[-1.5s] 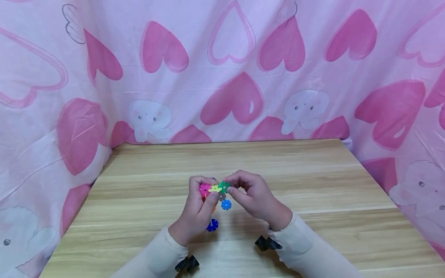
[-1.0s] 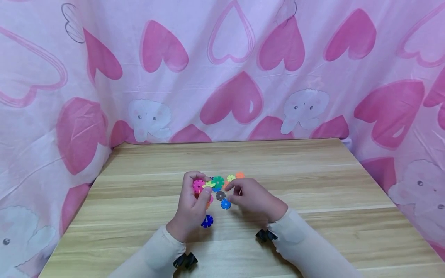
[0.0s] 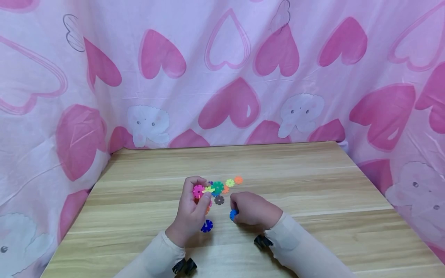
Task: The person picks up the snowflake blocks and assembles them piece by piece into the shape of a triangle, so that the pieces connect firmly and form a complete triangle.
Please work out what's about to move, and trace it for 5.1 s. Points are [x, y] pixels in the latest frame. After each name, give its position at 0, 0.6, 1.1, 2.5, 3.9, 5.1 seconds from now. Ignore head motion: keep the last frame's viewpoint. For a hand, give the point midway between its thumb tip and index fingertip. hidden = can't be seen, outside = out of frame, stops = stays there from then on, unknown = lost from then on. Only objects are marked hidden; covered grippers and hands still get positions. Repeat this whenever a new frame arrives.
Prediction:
light blue snowflake block: [234, 214] [228, 185] [229, 184] [229, 190] [227, 187] [226, 186]
orange snowflake block: [238, 180] hidden hidden hidden [237, 183] [245, 203]
left hand: [208, 189] [209, 189] [211, 189] [215, 195] [212, 191] [211, 190]
right hand: [234, 219] [227, 188] [227, 185] [225, 192] [238, 189] [249, 206]

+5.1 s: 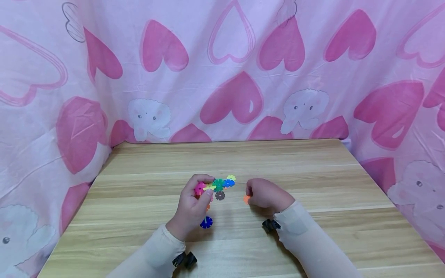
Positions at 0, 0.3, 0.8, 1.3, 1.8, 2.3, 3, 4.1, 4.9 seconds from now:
orange snowflake block: [247, 199] [247, 199] [247, 199] [238, 177] [237, 178] [237, 179] [235, 181] [231, 176] [232, 176]
brown snowflake block: [220, 195] [220, 195] [220, 195] [220, 195] [220, 195] [220, 195] [220, 195] [220, 196] [241, 201]
right hand: [251, 202] [250, 202] [249, 205] [238, 178] [236, 179] [236, 179] [233, 181] [224, 204] [241, 207]

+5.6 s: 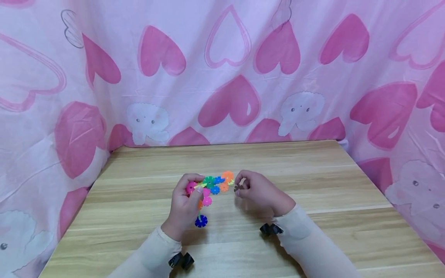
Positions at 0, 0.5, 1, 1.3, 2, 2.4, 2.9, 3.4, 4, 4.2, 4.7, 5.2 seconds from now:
multicolored snowflake block assembly: [201, 185] [200, 185] [202, 187] [205, 189] [204, 186] [208, 186] [210, 182] [209, 190] [205, 204] [207, 205] [208, 209] [207, 209]
light blue snowflake block: [219, 180] [219, 180] [221, 182] [223, 185] [221, 182] [226, 184] [228, 180] [225, 188] [222, 202] [222, 204] [224, 210] [224, 209]
orange snowflake block: [228, 176] [227, 176] [229, 179] [231, 181] [230, 178] [233, 181] [237, 180] [234, 191] [230, 203] [232, 203] [233, 210] [234, 209]
brown snowflake block: [238, 187] [239, 174] [240, 178] [241, 181] [239, 177] [242, 181] [246, 181] [243, 191] [239, 203] [241, 204] [242, 212] [243, 211]
left hand: [203, 185] [203, 184] [204, 186] [207, 189] [205, 185] [209, 183] [204, 175] [202, 175] [198, 173] [200, 173] stops
right hand: [237, 192] [239, 175] [237, 179] [238, 182] [235, 177] [227, 185] [227, 182] [224, 185] [222, 194] [230, 183] [229, 179] [234, 186]

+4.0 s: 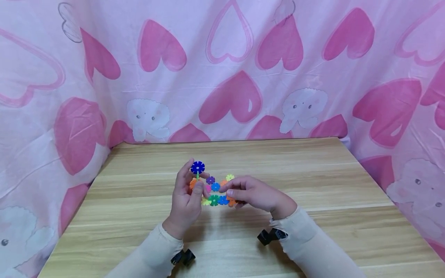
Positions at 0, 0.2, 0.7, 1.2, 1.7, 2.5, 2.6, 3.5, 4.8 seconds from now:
brown snowflake block: [241, 202] [242, 202] [244, 210] [244, 209] [243, 208] stops
yellow snowflake block: [229, 178] [229, 178] [229, 178] [234, 181] [238, 176] [220, 173] [219, 173] stops
orange snowflake block: [224, 183] [224, 183] [224, 183] [224, 183] [224, 183] [224, 183] [224, 183] [224, 183] [236, 194]
left hand: [199, 171] [201, 171] [204, 173] [204, 173] [203, 173] [205, 175] stops
right hand: [223, 192] [231, 181] [230, 177] [235, 184] [237, 179] [221, 176] [220, 176] [221, 173] [237, 199]

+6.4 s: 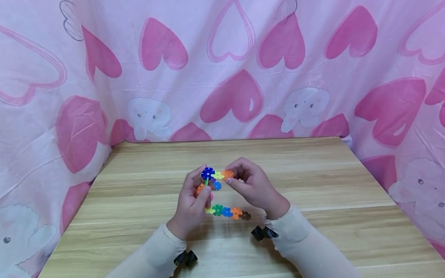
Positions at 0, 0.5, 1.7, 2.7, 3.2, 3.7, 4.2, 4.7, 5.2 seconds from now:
yellow snowflake block: [218, 175] [213, 178] [206, 181] stops
orange snowflake block: [228, 175] [222, 178] [215, 180] stops
pink snowflake block: [211, 196] [211, 196] [211, 196] [232, 196] [235, 199] [232, 180] [227, 176] [225, 180] [225, 180]
right hand: [226, 176] [221, 179] [221, 193] [232, 200] [238, 205] [230, 181] [226, 178] [223, 182] [224, 176]

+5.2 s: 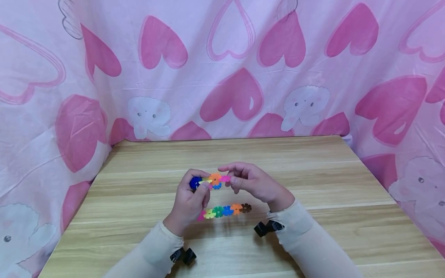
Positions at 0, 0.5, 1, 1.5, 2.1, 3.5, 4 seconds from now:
light blue snowflake block: [217, 186] [217, 186] [222, 185] [234, 188] [240, 193] [232, 172] [232, 172]
right hand: [224, 175] [222, 186] [227, 189] [235, 193] [242, 197] [232, 173] [232, 173]

